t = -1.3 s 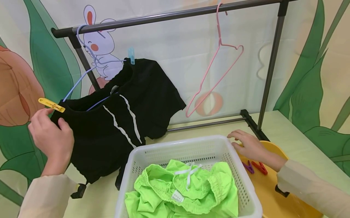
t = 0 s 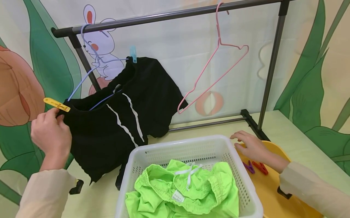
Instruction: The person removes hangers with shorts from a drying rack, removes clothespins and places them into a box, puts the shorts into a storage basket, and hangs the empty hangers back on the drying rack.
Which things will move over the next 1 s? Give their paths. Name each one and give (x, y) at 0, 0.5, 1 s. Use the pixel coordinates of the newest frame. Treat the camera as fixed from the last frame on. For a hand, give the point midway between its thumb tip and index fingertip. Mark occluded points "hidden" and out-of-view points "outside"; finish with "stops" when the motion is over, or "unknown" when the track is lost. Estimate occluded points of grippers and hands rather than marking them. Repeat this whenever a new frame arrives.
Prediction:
blue wire hanger: (101, 78) (100, 78) (96, 70)
yellow clothespin: (57, 105) (56, 104) (45, 97)
left hand: (68, 111) (66, 110) (56, 105)

